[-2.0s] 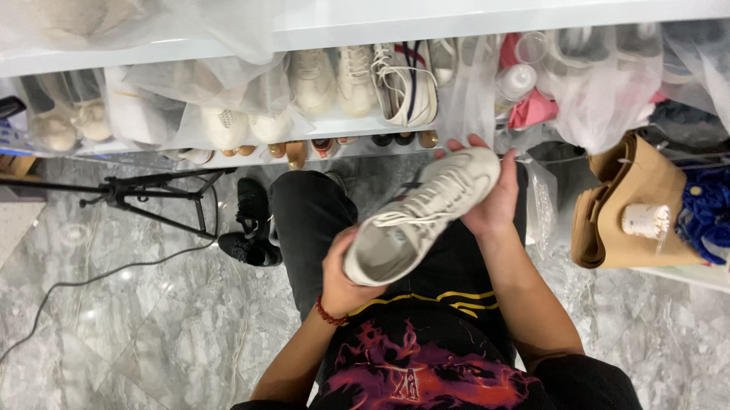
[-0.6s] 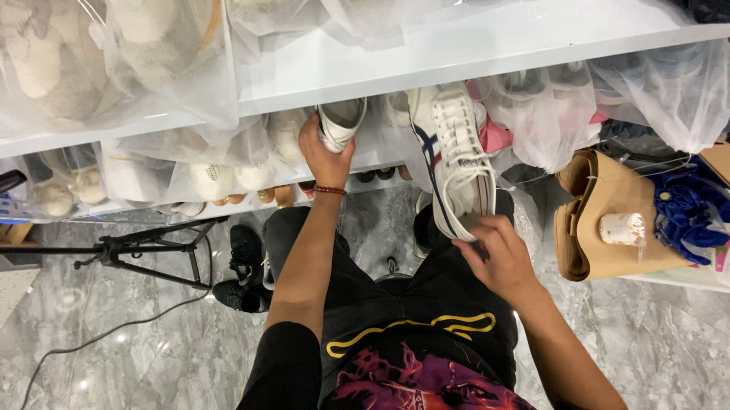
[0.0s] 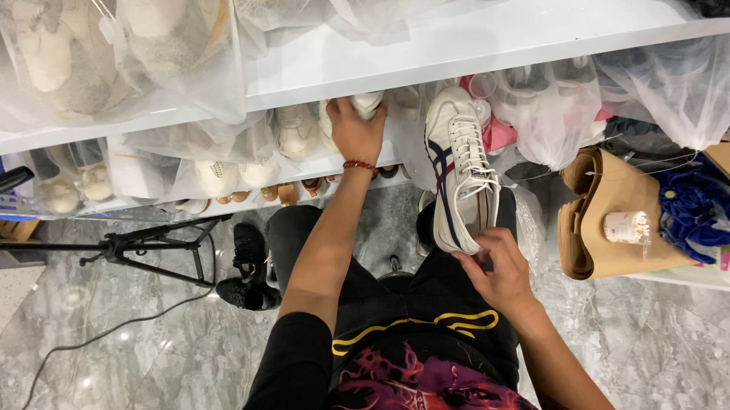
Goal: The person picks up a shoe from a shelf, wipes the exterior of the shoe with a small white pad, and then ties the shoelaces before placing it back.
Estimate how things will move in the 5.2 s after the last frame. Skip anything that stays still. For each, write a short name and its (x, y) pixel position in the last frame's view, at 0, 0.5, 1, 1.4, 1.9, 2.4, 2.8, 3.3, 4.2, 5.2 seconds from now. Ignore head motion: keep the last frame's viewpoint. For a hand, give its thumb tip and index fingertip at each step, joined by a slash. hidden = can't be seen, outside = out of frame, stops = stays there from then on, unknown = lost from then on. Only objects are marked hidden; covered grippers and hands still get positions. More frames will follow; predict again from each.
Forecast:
white sneaker with navy and red stripes: (462, 171) (404, 177) (384, 203) (396, 207) (380, 196) (345, 218) (322, 236) (317, 245) (287, 338) (334, 316)
left hand: (386, 109)/(343, 83) (352, 184)/(390, 162) (408, 246)/(342, 200) (351, 243)/(356, 198) (361, 229)/(342, 188) (343, 246)/(341, 201) (306, 259)/(333, 191) (297, 277)/(316, 205) (381, 327)/(363, 300) (304, 315)/(330, 295)
right hand: (456, 255)/(475, 242) (431, 279)/(447, 264) (425, 218)/(406, 203) (422, 213)/(392, 222) (432, 200)/(402, 206) (409, 269)/(413, 228) (395, 284)/(405, 257) (413, 261)/(407, 253) (359, 331)/(375, 312) (369, 281)/(358, 265)

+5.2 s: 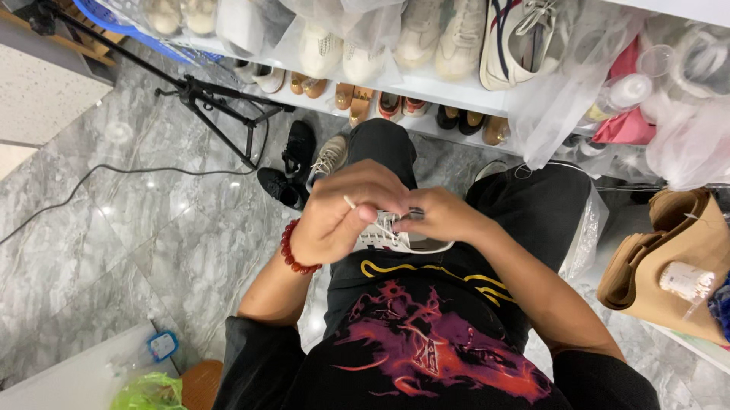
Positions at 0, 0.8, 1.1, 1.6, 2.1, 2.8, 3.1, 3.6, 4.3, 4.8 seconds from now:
white sneaker with navy and red stripes: (386, 231) (388, 238) (392, 236) (401, 226) (384, 213) (388, 186) (398, 188) (403, 192) (416, 223) (416, 226)
left hand: (374, 210)/(396, 208) (384, 193)/(395, 204) (392, 186)/(399, 197) (396, 245)/(407, 245) (314, 197)/(289, 157) (354, 193)/(401, 131) (367, 191)/(419, 151) (373, 185)/(423, 164) (387, 209)/(422, 202) (409, 223)/(421, 179)
right hand: (398, 225)/(395, 204) (412, 196)/(408, 193) (415, 189)/(412, 192) (419, 205)/(409, 163) (438, 207)/(435, 201) (555, 237)/(578, 216) (436, 234)/(447, 217) (442, 243)/(449, 233) (441, 212)/(445, 203) (452, 228)/(464, 222)

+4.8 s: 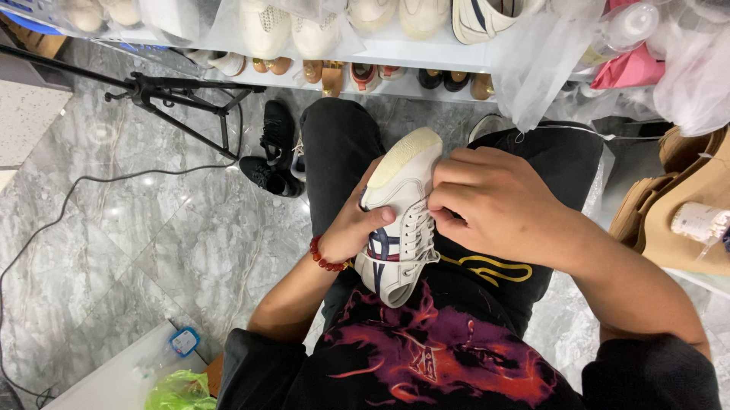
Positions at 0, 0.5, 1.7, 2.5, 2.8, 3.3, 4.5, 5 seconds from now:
white sneaker with navy and red stripes: (399, 216) (380, 187) (382, 184) (348, 200) (338, 202) (343, 204) (347, 226) (340, 227)
left hand: (391, 215)/(402, 157) (346, 168)/(392, 155) (347, 162)/(386, 147) (333, 205)/(320, 181) (356, 228)/(355, 214) (274, 213)/(289, 212) (379, 192)/(370, 193) (369, 190)/(366, 184)
right hand: (437, 216)/(447, 210) (426, 211)/(429, 198) (418, 229)/(426, 222) (370, 188)/(369, 191) (359, 204)/(350, 199) (402, 224)/(395, 208) (382, 173)/(365, 160) (370, 168)/(360, 166)

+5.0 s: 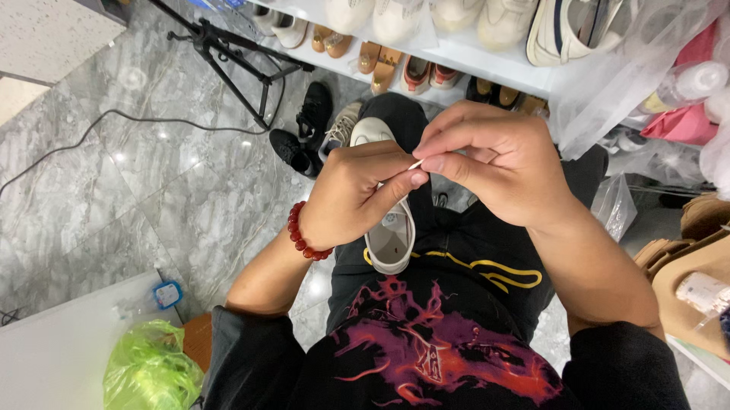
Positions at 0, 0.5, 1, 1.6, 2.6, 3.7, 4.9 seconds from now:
white sneaker with navy and red stripes: (386, 211) (377, 187) (382, 190) (385, 195) (383, 198) (383, 191) (388, 198)
left hand: (425, 182)/(421, 176) (370, 185)/(369, 183) (374, 192)/(368, 187) (385, 193)/(387, 189) (384, 197)/(381, 193) (369, 199)/(367, 197) (391, 187)/(386, 178)
right hand: (432, 160)/(424, 156) (426, 196)/(423, 190) (434, 193)/(431, 183) (425, 205)/(418, 195) (433, 195)/(430, 187) (429, 197)/(429, 183) (432, 205)/(432, 193)

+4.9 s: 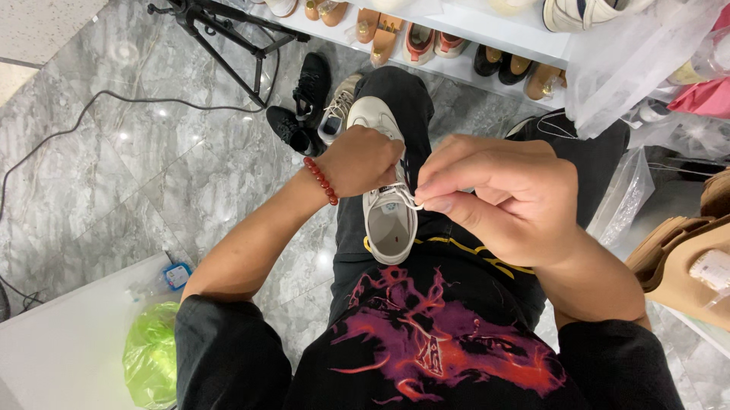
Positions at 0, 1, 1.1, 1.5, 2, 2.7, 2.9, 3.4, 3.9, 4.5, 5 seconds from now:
left hand: (390, 172)/(385, 163) (362, 177)/(363, 172) (363, 176)/(362, 174) (365, 177)/(361, 170) (365, 169)/(361, 166) (382, 165)/(380, 163) (379, 164)/(378, 158) (384, 160)/(381, 152) (369, 166)/(365, 162) (363, 168)/(360, 161) (363, 162)/(364, 159)
right hand: (430, 203)/(430, 190) (444, 200)/(447, 188) (443, 200)/(445, 187) (442, 199)/(443, 185) (445, 195)/(447, 183) (436, 201)/(436, 190) (437, 200)/(438, 190) (433, 208)/(435, 196) (436, 204)/(436, 193) (444, 199)/(445, 190) (442, 201)/(446, 189)

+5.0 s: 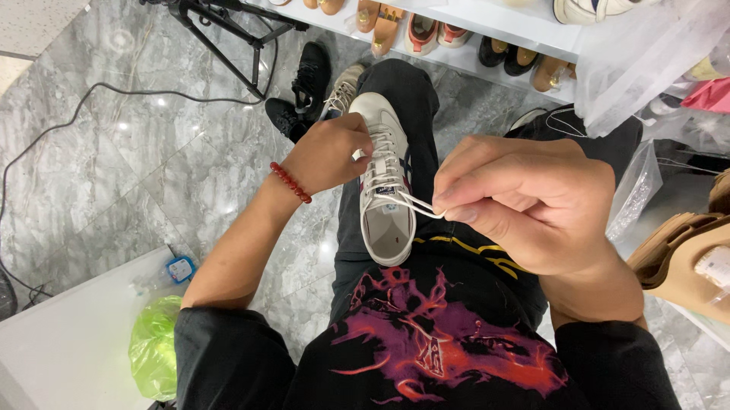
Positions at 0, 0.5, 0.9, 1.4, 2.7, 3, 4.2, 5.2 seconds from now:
white sneaker with navy and red stripes: (383, 180) (385, 179) (391, 179) (391, 181) (387, 180) (386, 179) (389, 179) (400, 187)
left hand: (365, 158)/(365, 155) (365, 154)/(362, 154) (373, 159)/(369, 139) (378, 143)/(374, 142) (367, 142)/(363, 138) (363, 140)/(362, 135) (371, 122)/(376, 117) (381, 148)/(383, 132)
right hand: (447, 207)/(451, 196) (451, 215)/(454, 201) (451, 212)/(454, 200) (446, 215)/(452, 202) (448, 218)/(451, 205) (447, 217)/(450, 205) (454, 211)/(457, 199) (474, 359)/(465, 337)

